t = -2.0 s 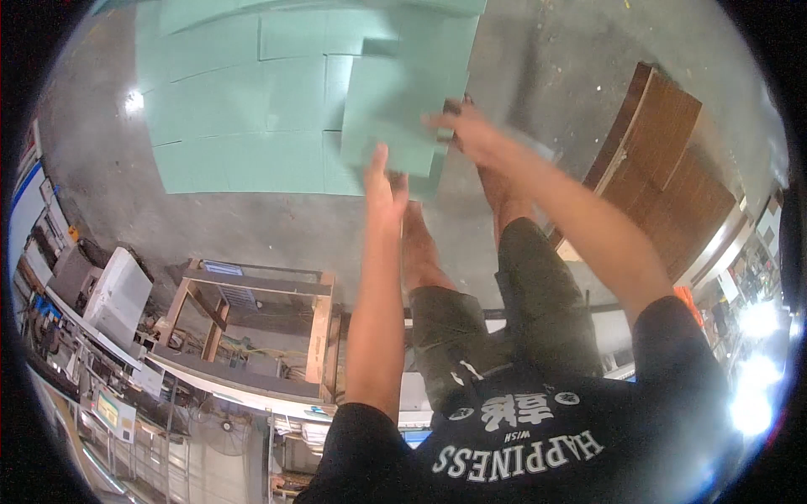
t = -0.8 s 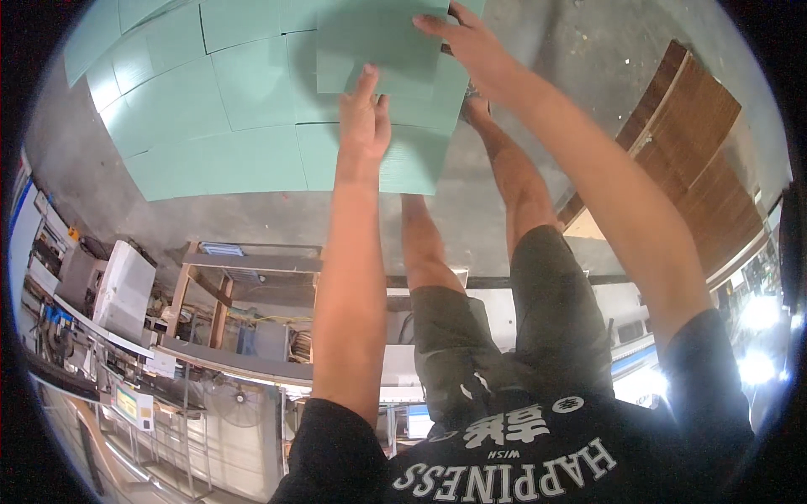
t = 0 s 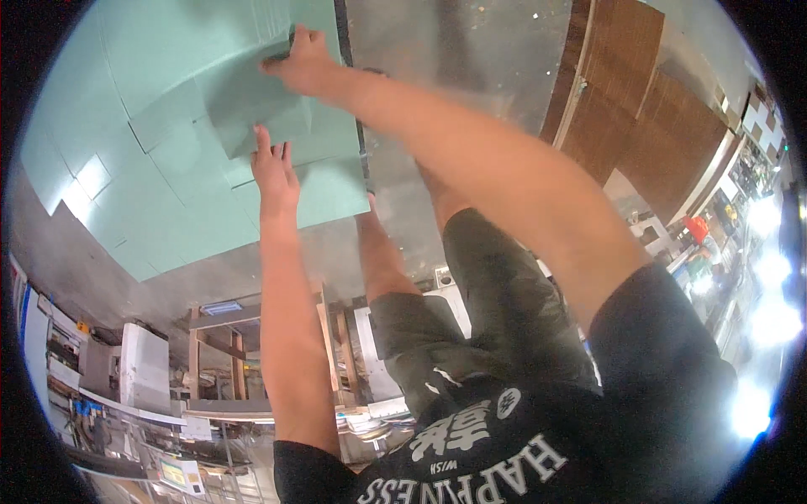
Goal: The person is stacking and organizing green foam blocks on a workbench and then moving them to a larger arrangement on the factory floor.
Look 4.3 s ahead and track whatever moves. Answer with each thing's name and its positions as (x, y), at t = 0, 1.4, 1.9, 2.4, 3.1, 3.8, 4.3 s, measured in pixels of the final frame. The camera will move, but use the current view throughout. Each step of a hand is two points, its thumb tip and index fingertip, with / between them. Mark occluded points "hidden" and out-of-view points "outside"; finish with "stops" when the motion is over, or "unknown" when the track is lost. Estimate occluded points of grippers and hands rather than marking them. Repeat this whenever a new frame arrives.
stack of green square panels: (250, 106) (249, 142) (249, 142) (249, 142) hidden hidden hidden
left hand: (257, 130)/(265, 127) (411, 287)/(400, 285) (366, 321)/(360, 313) (305, 373)/(298, 364) (258, 404)/(256, 398) (285, 402)/(290, 398) (314, 400)/(318, 395)
right hand: (259, 65)/(295, 33) (301, 288)/(305, 289) (363, 183)/(369, 170) (224, 253)/(223, 241) (184, 311)/(178, 307) (190, 379)/(190, 377) (243, 378)/(243, 377)

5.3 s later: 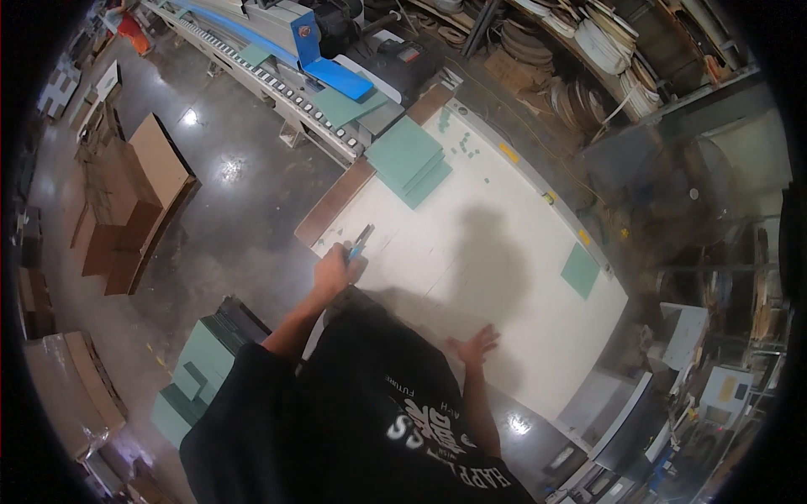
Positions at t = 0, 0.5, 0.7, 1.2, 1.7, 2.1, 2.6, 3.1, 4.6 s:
blue utility knife: (357, 247) (327, 247) (329, 245) (326, 251) (313, 258) (344, 267) (366, 261) (388, 246) (404, 253)
left hand: (354, 259)/(343, 254) (324, 254)/(318, 251) (326, 250)/(319, 250) (325, 254)/(318, 253) (312, 266)/(312, 269) (334, 255)/(354, 256) (358, 249)/(381, 253) (380, 235)/(403, 238) (405, 263)/(416, 246)

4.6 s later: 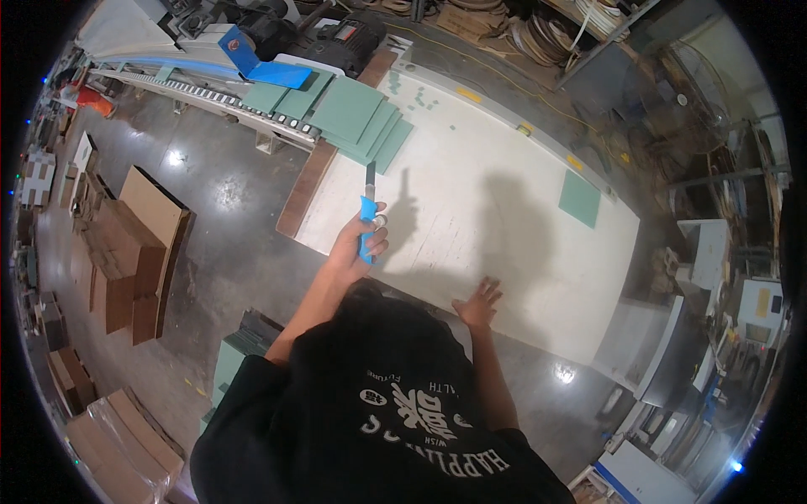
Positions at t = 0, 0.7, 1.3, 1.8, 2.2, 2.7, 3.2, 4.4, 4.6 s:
blue utility knife: (367, 217) (368, 206) (366, 210) (347, 199) (338, 203) stops
stack of green square panels: (363, 123) (363, 123) (363, 123) (363, 123) (363, 123) (363, 123) (362, 126) (381, 131) (387, 131)
left hand: (373, 227)/(382, 208) (373, 220)/(385, 198) (369, 218)/(367, 210) (349, 207)/(341, 197) (302, 151)/(286, 145) (284, 108)/(265, 89) (305, 115)/(276, 94) (367, 129)/(341, 123) (383, 141)/(349, 127)
right hand: (454, 303)/(489, 277) (454, 305)/(491, 278) (452, 302)/(490, 277) (453, 306)/(493, 281) (462, 293)/(498, 281) (416, 159)/(430, 162) (411, 138)/(415, 151) (391, 140)/(424, 138) (392, 141)/(423, 140)

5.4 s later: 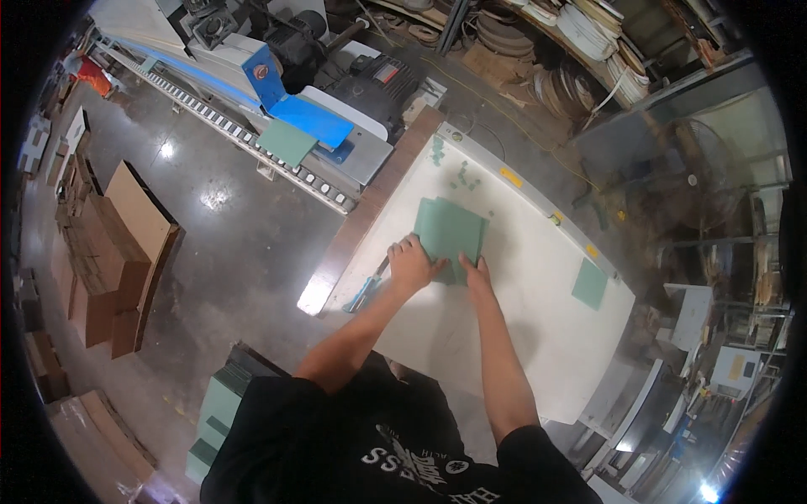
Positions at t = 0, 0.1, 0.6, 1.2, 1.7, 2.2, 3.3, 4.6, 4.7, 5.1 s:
stack of green square panels: (448, 239) (456, 251) (445, 346) (451, 364) (481, 367) (483, 369) (452, 357) (466, 368) (466, 367) (458, 353)
left hand: (444, 262)/(412, 237) (449, 274)/(420, 250) (437, 369)/(404, 347) (430, 386)/(413, 361) (448, 376)/(449, 341) (465, 386)/(446, 335) (421, 355)/(427, 318) (472, 367)/(479, 366) (472, 366)/(478, 366) (466, 336)/(480, 328)
right hand: (461, 254)/(468, 249) (465, 269)/(472, 264) (451, 358)/(453, 339) (454, 372)/(456, 345) (476, 381)/(499, 341) (467, 377)/(500, 340) (438, 374)/(467, 327) (434, 345)/(451, 325) (432, 345)/(450, 324) (428, 353)/(443, 329)

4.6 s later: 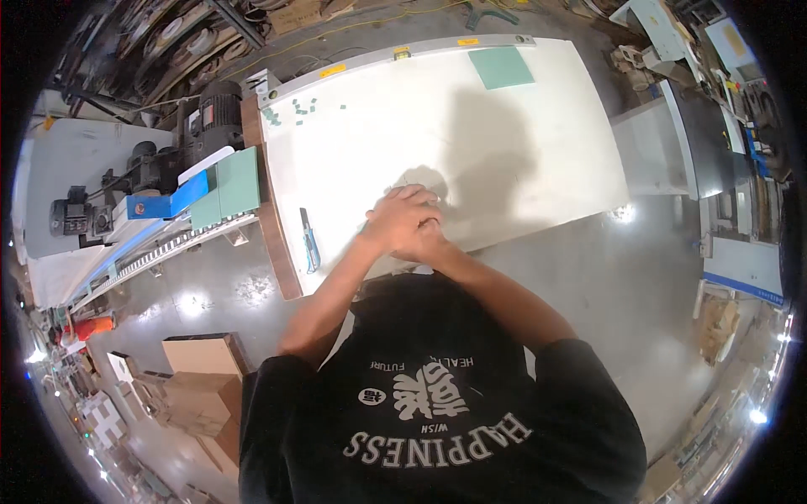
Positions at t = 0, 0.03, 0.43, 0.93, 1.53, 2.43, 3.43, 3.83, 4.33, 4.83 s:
stack of green square panels: (406, 232) (406, 232) (397, 225) (396, 224) (398, 224) (399, 222) (396, 218) stops
green square panel: (207, 205) (207, 205) (207, 205) (207, 205) (215, 188) (279, 164) (348, 173) (344, 176) hidden hidden
green square panel: (240, 180) (240, 180) (240, 180) (240, 180) (240, 180) (240, 180) (321, 171) (330, 173) hidden hidden
left hand: (426, 225)/(436, 220) (426, 225)/(435, 220) (383, 206)/(387, 190) (346, 245)/(339, 235) (257, 193)/(234, 193) (316, 180)/(277, 172) (366, 177)/(346, 146) (343, 168)/(333, 164) (355, 181)/(368, 190) (371, 223)/(352, 193)
right hand: (382, 236)/(373, 208) (381, 237)/(372, 209) (389, 246)/(380, 217) (391, 249)/(372, 211) (393, 243)/(377, 213) (391, 244)/(379, 205) (386, 240)/(374, 199) (383, 247)/(369, 202) (382, 243)/(374, 185) (408, 242)/(417, 174)

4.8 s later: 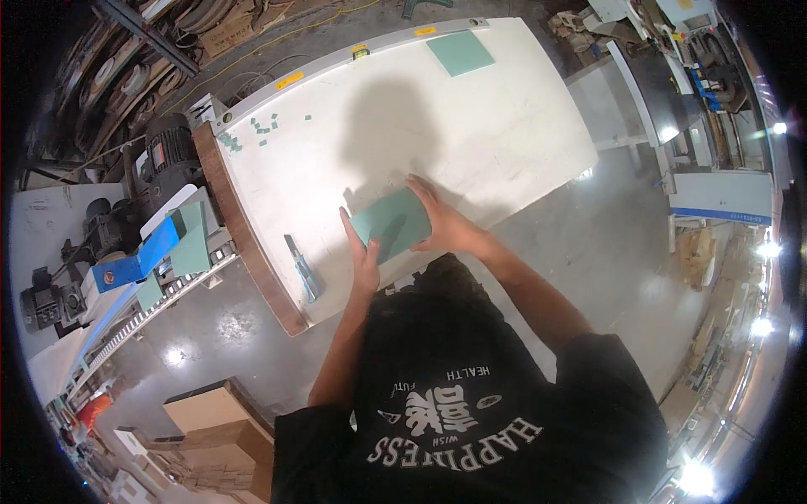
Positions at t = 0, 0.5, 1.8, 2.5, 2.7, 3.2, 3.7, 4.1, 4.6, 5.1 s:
stack of green square panels: (391, 224) (397, 222) (393, 225) (385, 225) (417, 237) (476, 254) (431, 397) (446, 447) (421, 471) (410, 485)
left hand: (374, 237)/(343, 210) (382, 248)/(348, 219) (393, 260)/(347, 218) (391, 268)/(368, 236) (411, 271)/(382, 247) (480, 286)/(437, 277) (460, 407)/(423, 404) (467, 450)/(444, 438) (440, 475)/(431, 456) (427, 487)/(425, 471)
right hand: (414, 248)/(411, 177) (419, 254)/(423, 181) (427, 242)/(412, 177) (432, 243)/(411, 192) (453, 236)/(429, 198) (487, 235)/(451, 214) (427, 402)/(391, 390) (432, 466)/(409, 450) (408, 488)/(392, 471) (401, 499)/(393, 487)

